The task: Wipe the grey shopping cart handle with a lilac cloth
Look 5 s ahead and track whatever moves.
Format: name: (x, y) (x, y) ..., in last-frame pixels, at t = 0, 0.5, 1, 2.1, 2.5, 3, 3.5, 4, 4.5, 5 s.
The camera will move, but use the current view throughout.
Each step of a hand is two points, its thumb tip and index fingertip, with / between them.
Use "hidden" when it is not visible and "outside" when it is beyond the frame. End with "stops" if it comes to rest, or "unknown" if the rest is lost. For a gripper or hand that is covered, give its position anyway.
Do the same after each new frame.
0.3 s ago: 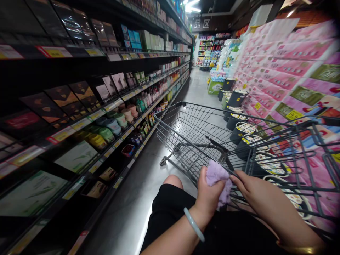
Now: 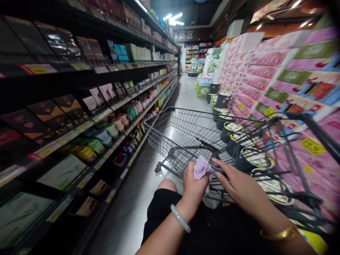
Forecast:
lilac cloth: (202, 169) (231, 175) (245, 194) (258, 174) (252, 183) (255, 172) (245, 219) (236, 190) (228, 181) (236, 170)
grey wire shopping cart: (210, 145) (227, 154) (228, 158) (224, 154) (228, 154) (238, 151) (244, 143) (237, 137) (231, 138) (222, 130)
left hand: (211, 173)/(202, 170) (226, 165)/(223, 154) (223, 163)/(229, 169) (203, 153)/(198, 163) outside/(284, 225) (269, 251)/(264, 241) (233, 224)/(229, 216) (228, 199)/(227, 180) (207, 172)/(205, 163) (230, 166)/(224, 153)
right hand: (218, 174)/(212, 161) (239, 183)/(230, 163) (258, 192)/(246, 187) (271, 184)/(259, 175) (268, 184)/(252, 177) (266, 181)/(249, 174) (256, 224)/(246, 202) (235, 201)/(224, 186) (223, 189)/(222, 167) (236, 178)/(228, 165)

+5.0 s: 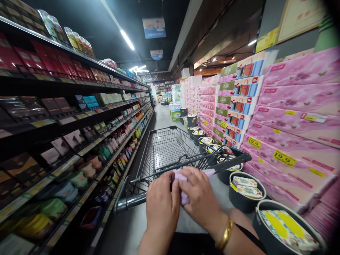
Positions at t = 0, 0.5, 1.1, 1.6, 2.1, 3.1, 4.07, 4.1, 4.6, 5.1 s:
lilac cloth: (184, 184) (200, 173) (188, 181) (211, 178) (211, 188) (197, 176) (166, 183) (164, 184) (158, 184) (154, 184)
grey wire shopping cart: (169, 156) (169, 156) (170, 157) (173, 160) (173, 161) (171, 162) (166, 158) (165, 158) (162, 159) (162, 159)
left hand: (175, 182)/(173, 173) (168, 184)/(172, 181) (170, 177)/(168, 175) (186, 178)/(186, 177) (171, 181)/(173, 185) (163, 215)/(168, 201) (149, 173)/(150, 168) (148, 173)/(150, 168) (146, 174)/(150, 169) (147, 174)/(149, 170)
right hand: (186, 190)/(177, 182) (200, 180)/(193, 172) (193, 187)/(186, 176) (208, 184)/(203, 176) (215, 189)/(211, 187) (191, 192)/(186, 185) (158, 195)/(155, 195) (156, 195)/(152, 196) (145, 188)/(140, 188) (150, 193)/(148, 197)

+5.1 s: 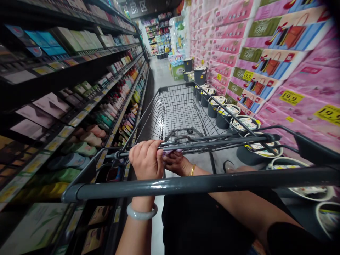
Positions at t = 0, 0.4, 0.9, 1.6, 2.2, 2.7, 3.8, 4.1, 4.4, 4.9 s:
lilac cloth: (168, 153) (186, 155) (215, 150) outside outside outside (169, 185) (162, 190) (171, 175) (164, 191)
grey wire shopping cart: (181, 125) (183, 126) (196, 124) (286, 146) (234, 138) (216, 143) (190, 140) (175, 145) (171, 153) (180, 156)
left hand: (160, 149)/(162, 142) (160, 149)/(162, 142) (192, 149)/(171, 130) outside (270, 213)/(257, 194) (176, 235)/(177, 225) (159, 240)/(150, 218) (126, 252)/(124, 225) outside outside/(86, 247)
right hand: (165, 163)/(163, 167) (188, 164)/(184, 166) (219, 159)/(213, 159) outside outside outside (181, 178)/(175, 172) (173, 186)/(162, 184) (173, 173)/(171, 172) (171, 186)/(167, 181)

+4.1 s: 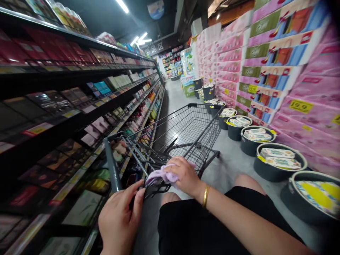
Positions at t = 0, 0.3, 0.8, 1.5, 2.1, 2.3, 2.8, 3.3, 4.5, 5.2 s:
lilac cloth: (164, 175) (172, 169) (166, 179) (178, 171) (173, 168) (178, 167) (180, 162) (200, 154) (224, 151) (218, 168)
grey wire shopping cart: (170, 145) (168, 150) (176, 154) (172, 156) (175, 147) (174, 148) (173, 149) (171, 153) (177, 151) (177, 150)
left hand: (142, 192)/(141, 184) (133, 197)/(135, 196) (120, 202)/(122, 199) (139, 171)/(135, 164) (165, 191)/(162, 168) (173, 171)/(164, 156) (168, 168)/(164, 169) (154, 171)/(152, 174) (201, 156)/(197, 157) (199, 156)/(195, 160)
right hand: (171, 174)/(164, 171) (173, 168)/(172, 167) (171, 175)/(168, 173) (180, 163)/(180, 165) (175, 171)/(172, 165) (183, 170)/(175, 167) (186, 158)/(180, 155) (202, 154)/(195, 149) (237, 155)/(225, 147) (227, 168)/(216, 163)

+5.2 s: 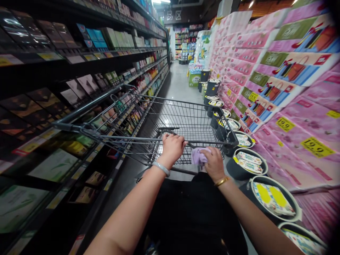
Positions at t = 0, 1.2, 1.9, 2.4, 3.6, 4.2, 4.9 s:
lilac cloth: (200, 157) (198, 141) (192, 152) (203, 143) (196, 144) (203, 145) (205, 141)
grey wire shopping cart: (167, 131) (160, 129) (159, 129) (160, 129) (159, 132) (156, 131) (160, 126)
left hand: (187, 142)/(182, 145) (183, 141)/(181, 146) (181, 142)/(179, 146) (181, 142)/(179, 147) (180, 149)/(180, 145) (185, 146)/(187, 134) (188, 145)/(194, 137)
right hand: (207, 159)/(200, 152) (195, 123)/(191, 124) (191, 148)/(188, 141) (207, 138)/(202, 133) (194, 149)/(192, 148) (204, 148)/(203, 147) (206, 143)/(203, 140)

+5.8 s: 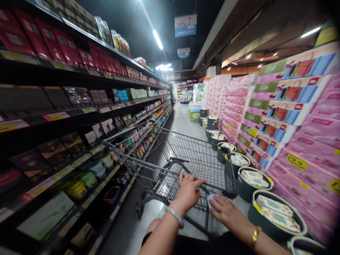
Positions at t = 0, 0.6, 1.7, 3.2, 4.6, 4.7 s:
lilac cloth: (211, 200) (203, 200) (224, 207) (210, 209) (205, 202) (204, 197)
grey wire shopping cart: (175, 166) (176, 162) (173, 172) (184, 168) (182, 165) (183, 161)
left hand: (198, 191)/(207, 180) (193, 192)/(202, 184) (211, 218)/(203, 223) (204, 220)/(198, 217) (195, 202)/(191, 195) (194, 201)/(191, 195)
right hand: (214, 207)/(210, 210) (202, 210)/(202, 211) (219, 195)/(214, 196) (213, 212)/(207, 204) (203, 201)/(207, 195) (202, 200)/(206, 193)

